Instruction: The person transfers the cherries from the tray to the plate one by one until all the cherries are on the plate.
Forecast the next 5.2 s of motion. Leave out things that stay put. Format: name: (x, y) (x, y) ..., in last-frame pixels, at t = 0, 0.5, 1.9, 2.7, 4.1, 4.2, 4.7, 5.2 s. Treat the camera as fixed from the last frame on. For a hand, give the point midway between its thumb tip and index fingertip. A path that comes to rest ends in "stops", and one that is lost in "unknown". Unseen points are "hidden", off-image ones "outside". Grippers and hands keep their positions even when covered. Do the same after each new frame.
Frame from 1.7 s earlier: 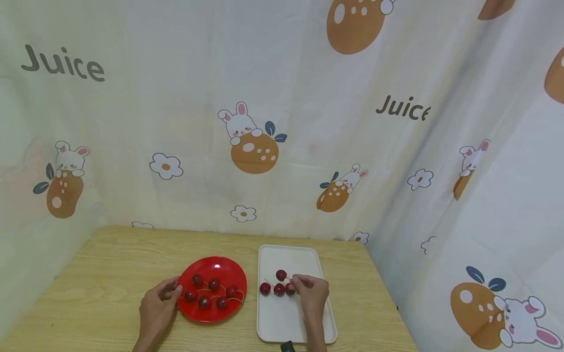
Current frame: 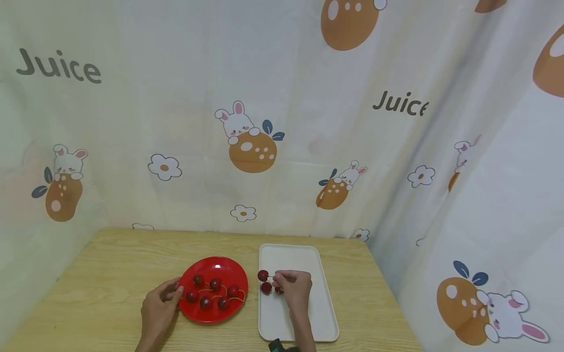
dark red cherry: (263, 276) (255, 276) (240, 278) (232, 281) stops
right hand: (286, 270) (278, 270) (260, 270) (252, 274) (273, 272) (277, 273) (287, 273) (298, 274)

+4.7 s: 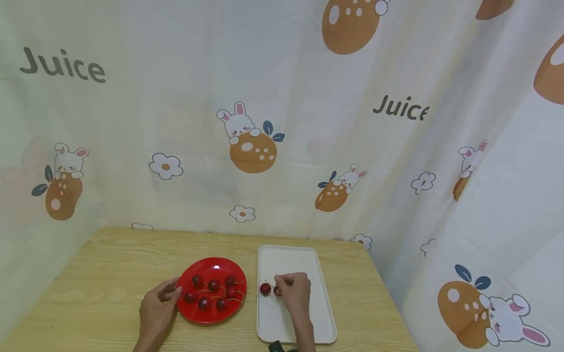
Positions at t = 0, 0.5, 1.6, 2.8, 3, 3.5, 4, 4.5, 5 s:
right hand: (285, 274) (296, 275) (306, 271) (295, 274) (296, 274) (295, 273) (299, 276) (302, 280) (307, 284)

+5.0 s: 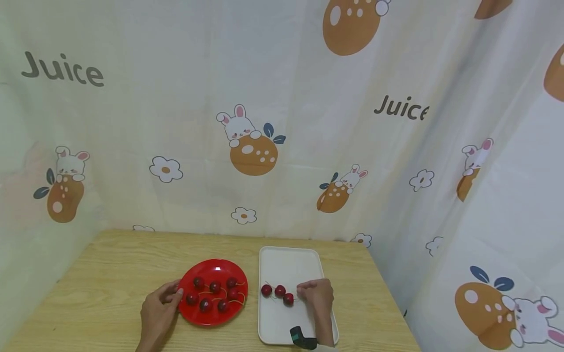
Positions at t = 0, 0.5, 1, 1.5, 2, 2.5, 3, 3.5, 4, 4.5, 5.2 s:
red cherry: (288, 299) (289, 300) (292, 299) (294, 299) (294, 297) (292, 294) (289, 290) (285, 287) (281, 284) (273, 283) (266, 276)
right hand: (308, 285) (311, 287) (312, 285) (312, 283) (312, 281) (310, 279) (308, 277) (306, 275) (302, 273) (297, 273) (290, 267)

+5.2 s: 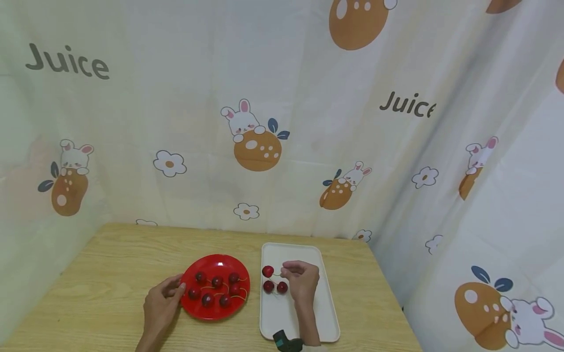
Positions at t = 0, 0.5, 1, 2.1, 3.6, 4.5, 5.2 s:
red cherry: (268, 272) (258, 270) (251, 270) (242, 268) (230, 268) (227, 271) (225, 273)
right hand: (292, 264) (283, 262) (277, 262) (267, 259) (254, 258) (249, 259) (245, 261)

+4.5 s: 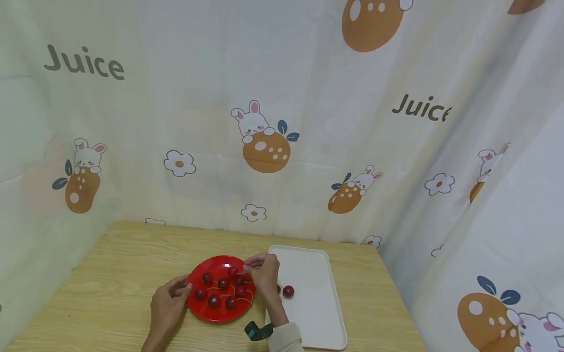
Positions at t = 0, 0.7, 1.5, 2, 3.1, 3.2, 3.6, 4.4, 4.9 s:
right hand: (256, 262) (251, 264) (251, 265) (254, 264) (277, 259) (279, 259) (284, 262) (283, 272) (282, 274)

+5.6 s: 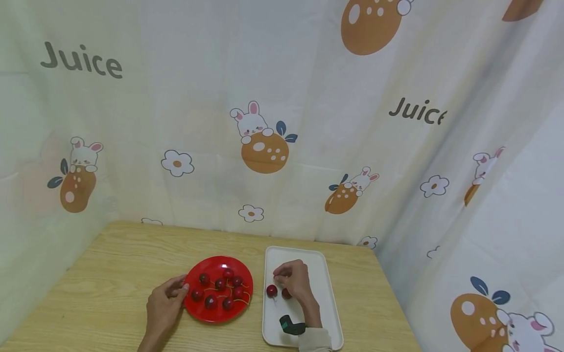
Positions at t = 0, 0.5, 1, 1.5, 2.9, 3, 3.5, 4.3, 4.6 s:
dark red cherry: (286, 293) (289, 294) (288, 292) (282, 288) (281, 283) (280, 282) (277, 281) (270, 279) (267, 278)
right hand: (284, 272) (289, 270) (292, 267) (294, 265) (301, 261) (300, 261) (300, 261) (294, 261) (291, 259)

